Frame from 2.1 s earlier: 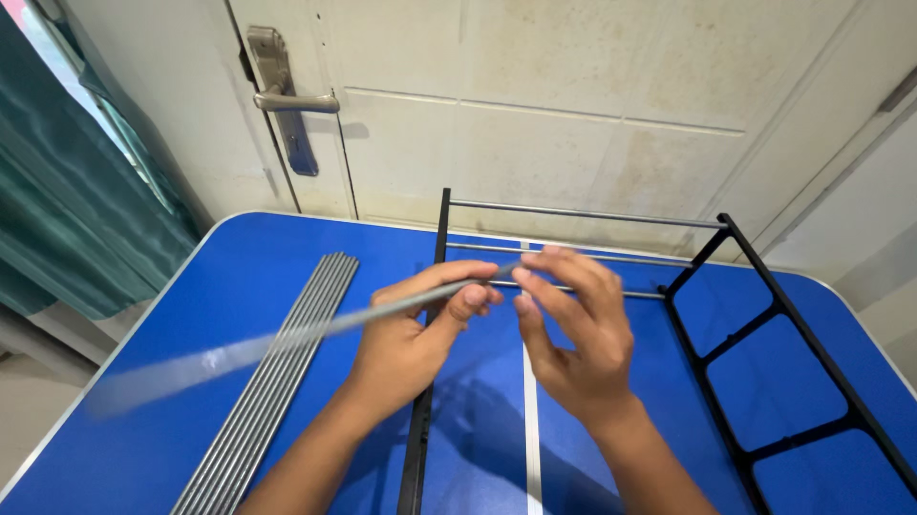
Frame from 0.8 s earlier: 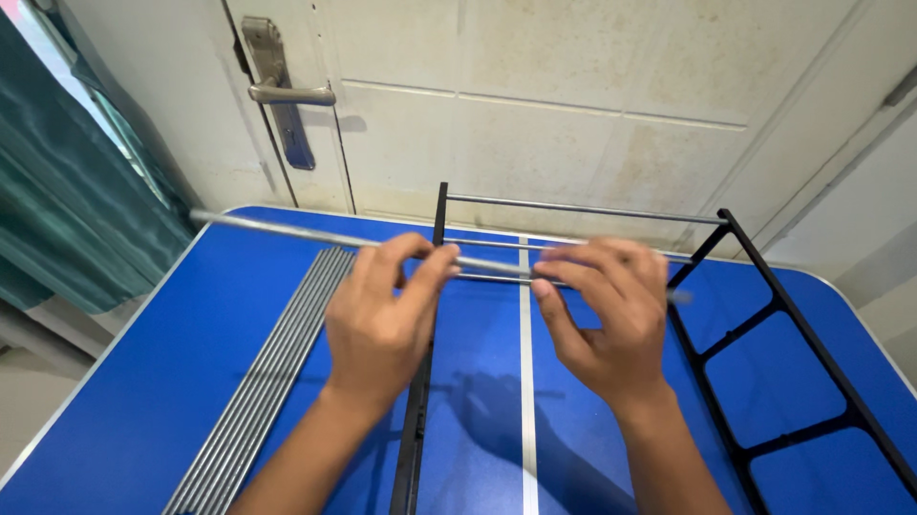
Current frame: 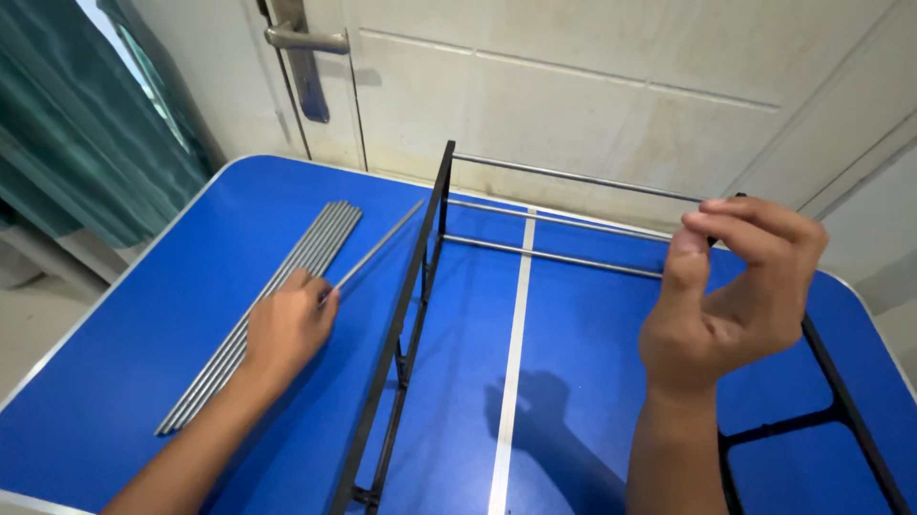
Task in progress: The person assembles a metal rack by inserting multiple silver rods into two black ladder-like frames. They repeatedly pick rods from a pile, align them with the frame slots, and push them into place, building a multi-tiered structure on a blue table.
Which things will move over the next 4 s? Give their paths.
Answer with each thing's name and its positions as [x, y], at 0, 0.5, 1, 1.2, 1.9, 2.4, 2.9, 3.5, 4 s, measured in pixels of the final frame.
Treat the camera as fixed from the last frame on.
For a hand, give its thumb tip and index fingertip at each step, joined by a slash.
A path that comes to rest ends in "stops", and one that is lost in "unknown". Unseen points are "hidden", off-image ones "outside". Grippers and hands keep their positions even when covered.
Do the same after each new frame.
silver metal rod: [327, 298] [308, 312] [306, 303] [302, 305] hidden hidden hidden hidden hidden
silver metal rod: [587, 180] [587, 180] [587, 180] [587, 180] [587, 180] [620, 217] [612, 200] stops
silver metal rod: [566, 220] [566, 220] [566, 220] [566, 220] [566, 220] [604, 255] [599, 237] [568, 211] [568, 211]
silver metal rod: [553, 256] [553, 256] [553, 256] [553, 256] [553, 256] [579, 284] [563, 263] [556, 238] [556, 238]
black ladder-like frame: [400, 343] [400, 343] [400, 343] [400, 343] [443, 323] [442, 332] [430, 317] [423, 303] [430, 292]
black ladder-like frame: [774, 365] [774, 365] [774, 365] [774, 365] [774, 365] [806, 409] [776, 388] [744, 348] [744, 348]
left hand: [338, 288]/[326, 290] [315, 312]/[303, 312] [325, 306]/[315, 288] [368, 282]/[361, 267] [469, 220]/[452, 162] [474, 226]/[459, 171] [462, 231]/[453, 178] [461, 229]/[457, 176] [461, 226]/[460, 166]
right hand: [690, 229]/[689, 229] [687, 224]/[683, 223] [665, 209]/[663, 208] [641, 204]/[642, 197] [598, 230]/[620, 188] [611, 223]/[617, 213] [505, 206]/[511, 184] [465, 189]/[475, 184] [466, 188]/[488, 189]

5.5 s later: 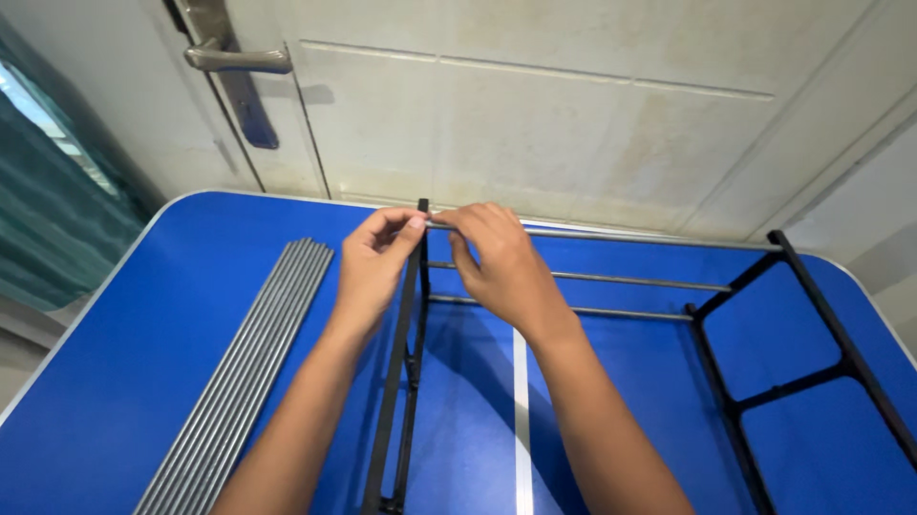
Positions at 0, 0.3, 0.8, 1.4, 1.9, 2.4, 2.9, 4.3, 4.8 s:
silver metal rod: [599, 237] [576, 232] [538, 242] [507, 246] [489, 202] [478, 211] [407, 262] [418, 292] [440, 270]
black ladder-like frame: [807, 436] [807, 436] [792, 422] [806, 428] [843, 481] stops
left hand: [418, 220]/[422, 216] [399, 216]/[402, 214] [375, 209]/[376, 217] [336, 196]/[344, 208] [274, 175]/[289, 178] [304, 190]/[330, 186] [449, 258]/[477, 254] [458, 282]/[456, 247] [470, 282]/[479, 288]
right hand: [451, 237]/[438, 215] [536, 221]/[538, 191] [744, 268]/[752, 242] [731, 232]/[749, 221] [667, 225]/[662, 207] [701, 222]/[701, 228] [621, 270]/[620, 264] [542, 331]/[533, 280] [525, 304]/[518, 273]

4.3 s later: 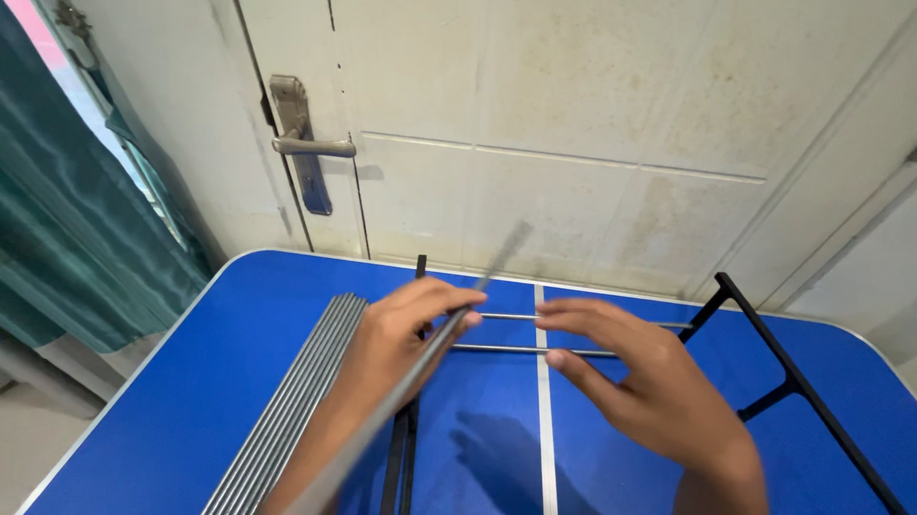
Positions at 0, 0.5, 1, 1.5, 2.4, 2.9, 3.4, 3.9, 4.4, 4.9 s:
silver metal rod: [449, 328] [465, 311] [488, 300] [448, 333] [481, 301] [368, 334] [282, 404] [303, 430] [286, 428] [287, 428]
left hand: [481, 321]/[480, 292] [490, 321]/[497, 328] [472, 312]/[482, 277] [476, 327]/[482, 303] [469, 326]/[486, 296] [373, 346]/[372, 322] [287, 406]/[280, 402] [313, 429]/[302, 416] [308, 423]/[294, 396] [369, 385]/[364, 365]
right hand: [550, 360]/[542, 319] [536, 340]/[530, 313] [531, 332]/[522, 315] [504, 349]/[498, 313] [543, 319]/[537, 306] [512, 340]/[506, 313] [534, 320]/[531, 291] [532, 319]/[527, 296] [528, 326]/[521, 300] [500, 321]/[497, 297]

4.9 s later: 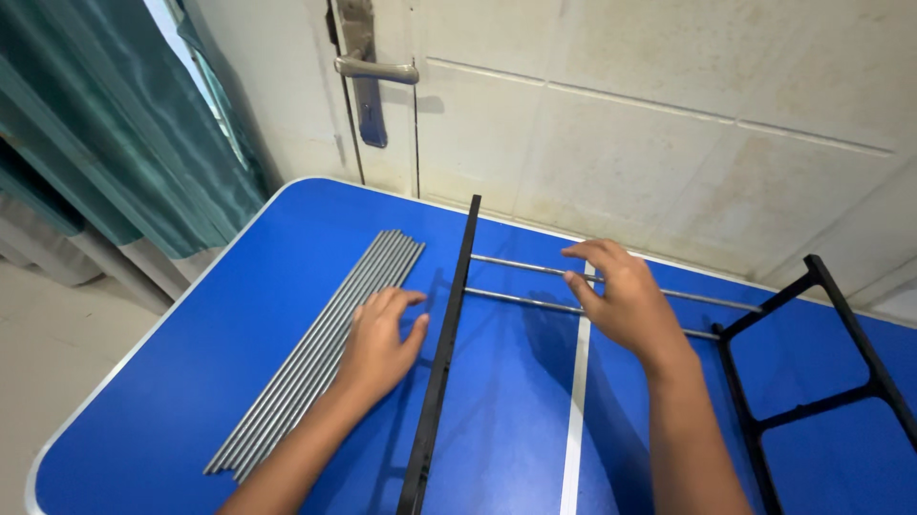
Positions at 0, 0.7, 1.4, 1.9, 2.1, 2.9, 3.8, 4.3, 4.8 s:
silver metal rod: [609, 282] [631, 287] [632, 293] [639, 295] [633, 297] [654, 305] [628, 299] [584, 332] [611, 263]
black ladder-like frame: [440, 372] [457, 374] [462, 374] [462, 375] [458, 373] [469, 363] stops
black ladder-like frame: [831, 436] [831, 436] [831, 436] [831, 436] [831, 436] [916, 508] [891, 480] stops
left hand: [421, 320]/[419, 300] [482, 289]/[487, 287] [482, 285]/[490, 272] [482, 286]/[490, 275] [486, 290]/[491, 277] [512, 288]/[526, 275] [501, 287]/[507, 282] [469, 260]/[459, 270] [447, 244]/[444, 277]
right hand: [565, 275]/[566, 251] [542, 281]/[546, 273] [495, 276]/[517, 280] [498, 283]/[520, 279] [499, 285]/[513, 272] [871, 321]/[894, 310] [861, 310]/[863, 285] [859, 303]/[874, 282] [790, 231]/[774, 233]

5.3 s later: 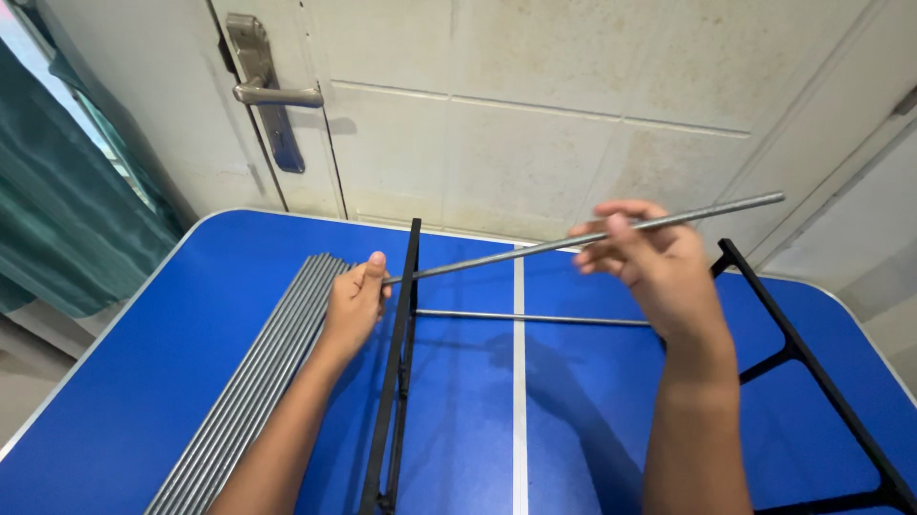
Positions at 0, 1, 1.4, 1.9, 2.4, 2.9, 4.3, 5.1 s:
silver metal rod: [573, 240] [548, 229] [487, 282] [431, 250] [464, 313] [359, 290] [357, 261] [315, 373]
left hand: [376, 259]/[383, 296] [408, 272]/[414, 251] [453, 322]/[465, 285] [384, 243]/[416, 246] [426, 285]/[426, 244] [434, 283]/[444, 259] [373, 271]/[367, 253] [323, 370]/[310, 371]
right hand: [619, 217]/[604, 212] [647, 208]/[627, 209] [588, 228]/[569, 231] [536, 253]/[522, 245] [448, 324]/[459, 308] [465, 291]/[464, 244] [499, 275]/[501, 248] [557, 230]/[554, 228]

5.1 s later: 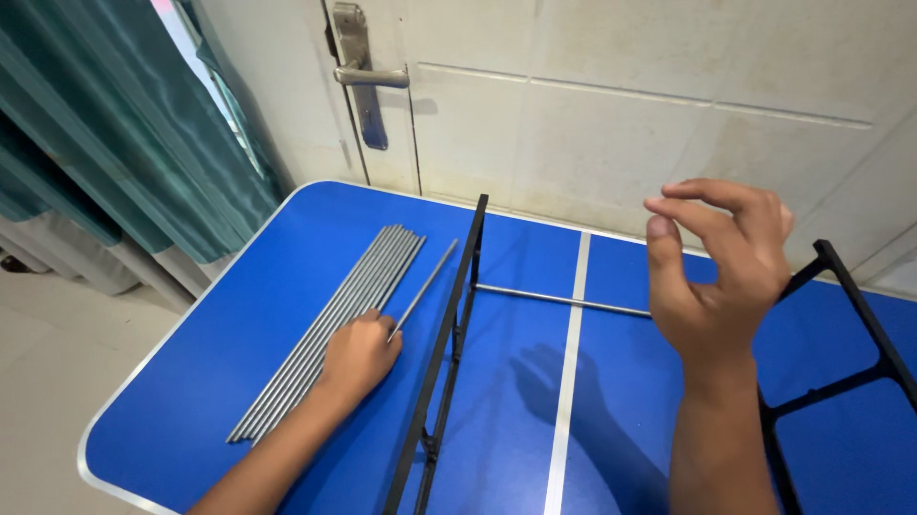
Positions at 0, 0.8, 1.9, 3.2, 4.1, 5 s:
silver metal rod: [391, 335] [365, 330] [374, 341] hidden hidden hidden
silver metal rod: [599, 306] [599, 306] [615, 300] [637, 314] [673, 318] [668, 316]
black ladder-like frame: [444, 360] [444, 360] [475, 334] [461, 306] [713, 292] [516, 379]
left hand: [399, 333]/[387, 332] [382, 325]/[373, 307] [496, 314]/[488, 300] [490, 306]/[497, 257] [475, 302]/[477, 263] [435, 305]/[433, 279]
right hand: [657, 216]/[655, 213] [569, 244]/[568, 235] [512, 292]/[510, 287] [520, 286]/[529, 288] [524, 287]/[540, 291] [545, 286]/[540, 274]

